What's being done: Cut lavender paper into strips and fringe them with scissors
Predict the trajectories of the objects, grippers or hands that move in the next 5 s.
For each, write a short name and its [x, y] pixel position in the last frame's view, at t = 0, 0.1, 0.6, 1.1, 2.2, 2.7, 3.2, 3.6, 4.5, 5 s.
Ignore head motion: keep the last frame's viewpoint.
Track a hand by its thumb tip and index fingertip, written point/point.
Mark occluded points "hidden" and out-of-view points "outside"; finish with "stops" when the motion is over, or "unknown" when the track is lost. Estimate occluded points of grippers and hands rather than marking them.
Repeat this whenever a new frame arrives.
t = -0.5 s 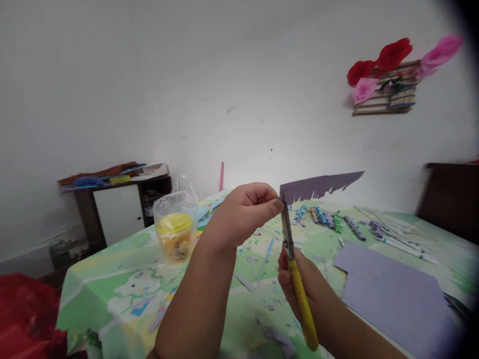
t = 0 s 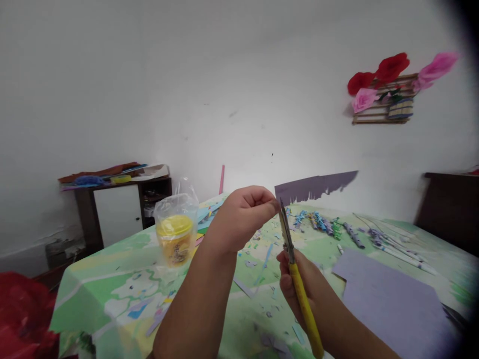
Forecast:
scissors with yellow and red handles: [293, 266] [293, 268] [294, 268] [294, 263] [284, 264] [287, 262] [332, 246] [390, 221] [389, 233] [400, 231]
fringed lavender paper strip: [314, 186] [304, 187] [317, 192] [314, 199] [302, 216] [265, 172] [297, 204] [316, 234] [318, 241] [322, 243]
left hand: [279, 206]/[269, 217] [279, 208]/[270, 217] [284, 209]/[275, 219] [287, 213]/[273, 219] [289, 212]/[290, 201] [260, 185]/[257, 184] [288, 210]/[282, 211] [294, 233]/[295, 232] [296, 237]/[296, 238] [296, 232]/[297, 238]
right hand: [277, 268]/[278, 273] [277, 270]/[278, 273] [276, 271]/[277, 275] [276, 266]/[279, 271] [270, 263]/[277, 276] [271, 266]/[279, 272] [315, 236]/[306, 242] [348, 225]/[352, 222] [347, 245]/[356, 237] [352, 236]/[361, 234]

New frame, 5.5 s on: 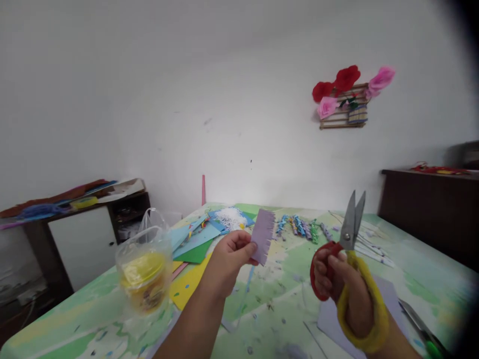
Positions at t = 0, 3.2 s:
fringed lavender paper strip: [263, 236] [257, 275]
left hand: [260, 243]/[253, 244] [250, 272]/[250, 272]

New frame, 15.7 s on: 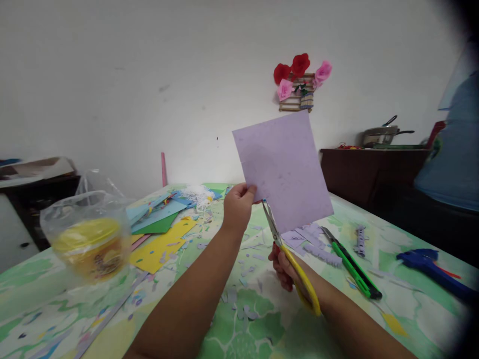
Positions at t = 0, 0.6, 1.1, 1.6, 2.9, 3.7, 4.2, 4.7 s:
scissors with yellow and red handles: [285, 250] [288, 252] [290, 253] [289, 252] [296, 253] [298, 251] [299, 257] [303, 243]
large lavender paper sheet: [285, 171] [315, 180] [322, 186] [333, 188] [351, 200] [360, 207] [381, 216] [361, 226]
left hand: [257, 185]/[258, 187] [270, 192]/[271, 199] [276, 199]/[273, 209] [276, 200]/[274, 211] [287, 213]/[283, 224] [292, 219]/[288, 230] [296, 222]/[294, 233] [288, 217]/[284, 228]

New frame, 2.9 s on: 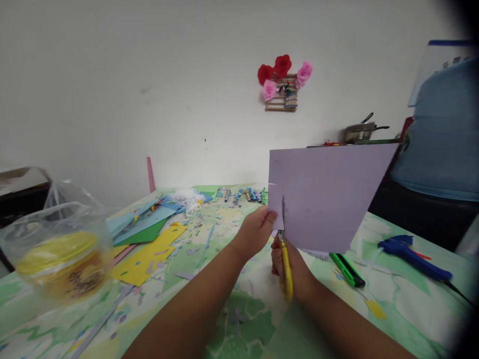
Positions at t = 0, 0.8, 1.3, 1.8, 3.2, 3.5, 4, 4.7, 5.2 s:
scissors with yellow and red handles: [284, 250] [287, 249] [288, 254] [290, 240] hidden [302, 229] [286, 241] [291, 241] [265, 212]
large lavender paper sheet: [323, 196] [332, 203] [351, 211] [335, 221] [369, 282] stops
small plain lavender paper strip: hidden [280, 213] [284, 215] [277, 211] [278, 250] [269, 248] [252, 226] [260, 214] [208, 192]
left hand: [273, 212]/[270, 223] [278, 218]/[275, 228] [282, 220]/[280, 231] [275, 216]/[271, 227] [287, 245]/[279, 244] [281, 242]/[281, 239] [264, 212]/[264, 216] [261, 221]/[271, 225] [222, 195]/[228, 202]
right hand: [268, 245]/[268, 251] [269, 241]/[269, 246] [268, 241]/[267, 242] [281, 236]/[272, 243] unknown

